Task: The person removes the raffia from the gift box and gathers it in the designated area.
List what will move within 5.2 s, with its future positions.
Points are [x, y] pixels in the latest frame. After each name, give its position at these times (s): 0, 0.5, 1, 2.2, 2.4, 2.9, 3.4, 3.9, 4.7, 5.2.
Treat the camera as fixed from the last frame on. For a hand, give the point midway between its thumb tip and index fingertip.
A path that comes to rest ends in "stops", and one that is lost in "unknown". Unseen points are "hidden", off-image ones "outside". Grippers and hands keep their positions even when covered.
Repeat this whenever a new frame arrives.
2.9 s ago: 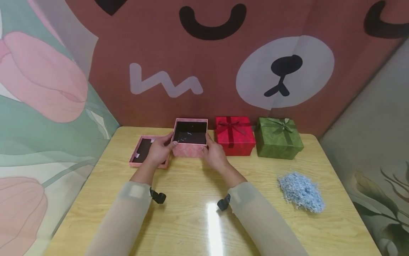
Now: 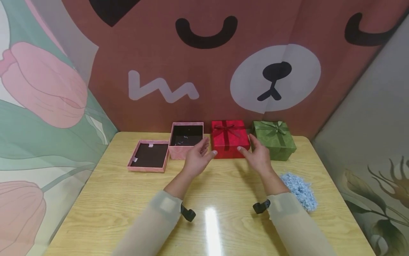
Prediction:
red gift box base: [229, 154] [231, 154] [230, 153] [229, 156] [229, 159] [229, 164] [228, 171] [224, 180] [222, 192] [217, 192]
red box lid with ribbon bow: [229, 135] [229, 136] [229, 135] [229, 138] [228, 141] [228, 144] [227, 150] [225, 158] [222, 168] [217, 169]
left hand: [213, 144] [217, 145] [217, 143] [217, 146] [216, 147] [214, 152] [213, 158] [210, 166] [206, 179] [201, 183]
right hand: [247, 140] [247, 141] [246, 140] [246, 145] [246, 148] [245, 153] [244, 160] [243, 170] [241, 183] [236, 183]

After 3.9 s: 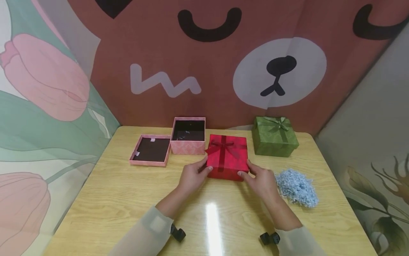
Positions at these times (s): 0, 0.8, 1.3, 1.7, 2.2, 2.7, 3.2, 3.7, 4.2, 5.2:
red gift box base: [226, 176] [223, 187] [218, 188] [223, 166] stops
red box lid with ribbon bow: [227, 154] [224, 164] [218, 165] [217, 163] [217, 162] [218, 157] [216, 152] [214, 150] [210, 149] [190, 160]
left hand: [212, 161] [207, 175] [202, 178] [200, 176] [201, 174] [200, 169] [196, 166] [193, 163] [189, 162] [167, 164]
right hand: [244, 166] [242, 178] [238, 178] [236, 176] [237, 175] [238, 170] [238, 167] [237, 162] [232, 163] [214, 170]

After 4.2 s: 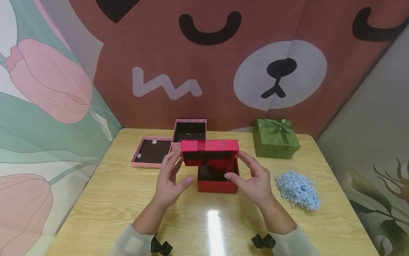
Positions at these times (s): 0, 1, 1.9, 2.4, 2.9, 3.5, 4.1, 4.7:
red box lid with ribbon bow: [210, 151] [190, 161] [172, 165] [161, 169] [148, 175] [136, 181] [128, 186] [125, 185]
left hand: [189, 163] [168, 166] [151, 175] [138, 181] [125, 188] [114, 193] [108, 196] [107, 195]
right hand: [233, 165] [215, 172] [194, 177] [182, 181] [169, 187] [156, 192] [147, 195] [142, 193]

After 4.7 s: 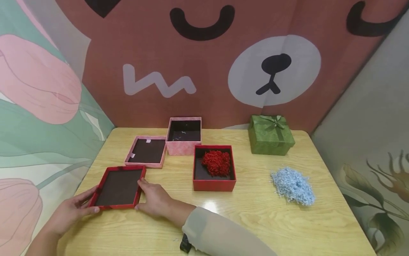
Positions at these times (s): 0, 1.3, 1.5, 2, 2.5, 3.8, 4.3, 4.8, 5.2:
red gift box base: [214, 169] [214, 169] [214, 169] [214, 169] [214, 169] [214, 169] [206, 173] [204, 171] [204, 170]
red raffia bunch: [216, 163] [216, 163] [216, 163] [216, 163] [216, 163] [216, 163] [216, 163] [201, 161] [200, 163]
left hand: [100, 198] [94, 190] [97, 186] [116, 181] [142, 175] [192, 168] [202, 167] stops
right hand: [137, 194] [140, 187] [142, 187] [153, 181] [168, 175] [207, 158] [208, 160] [206, 163] [205, 166]

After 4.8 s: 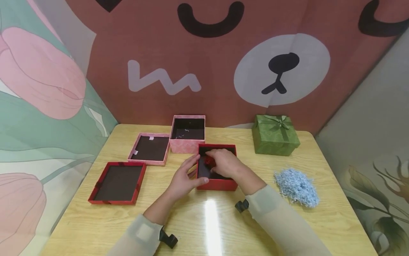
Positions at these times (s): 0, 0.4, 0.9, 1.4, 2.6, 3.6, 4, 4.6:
red raffia bunch: [210, 161] [208, 164] [210, 167] [214, 165] [254, 159] [266, 177] [269, 178] [272, 178]
right hand: [210, 162] [209, 165] [210, 165] [212, 160] [253, 153] [265, 169] [267, 171] [271, 169]

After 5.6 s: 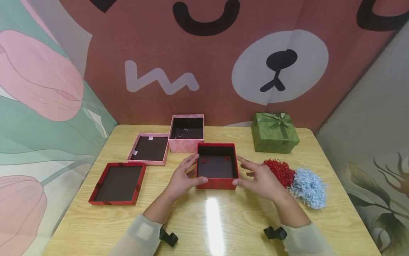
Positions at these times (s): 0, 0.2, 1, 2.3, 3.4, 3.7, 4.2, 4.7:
red gift box base: [217, 166] [217, 166] [221, 166] [228, 151] [227, 134] stops
right hand: [236, 169] [235, 169] [238, 171] [245, 153] [243, 133] [243, 131] [243, 131] [249, 129]

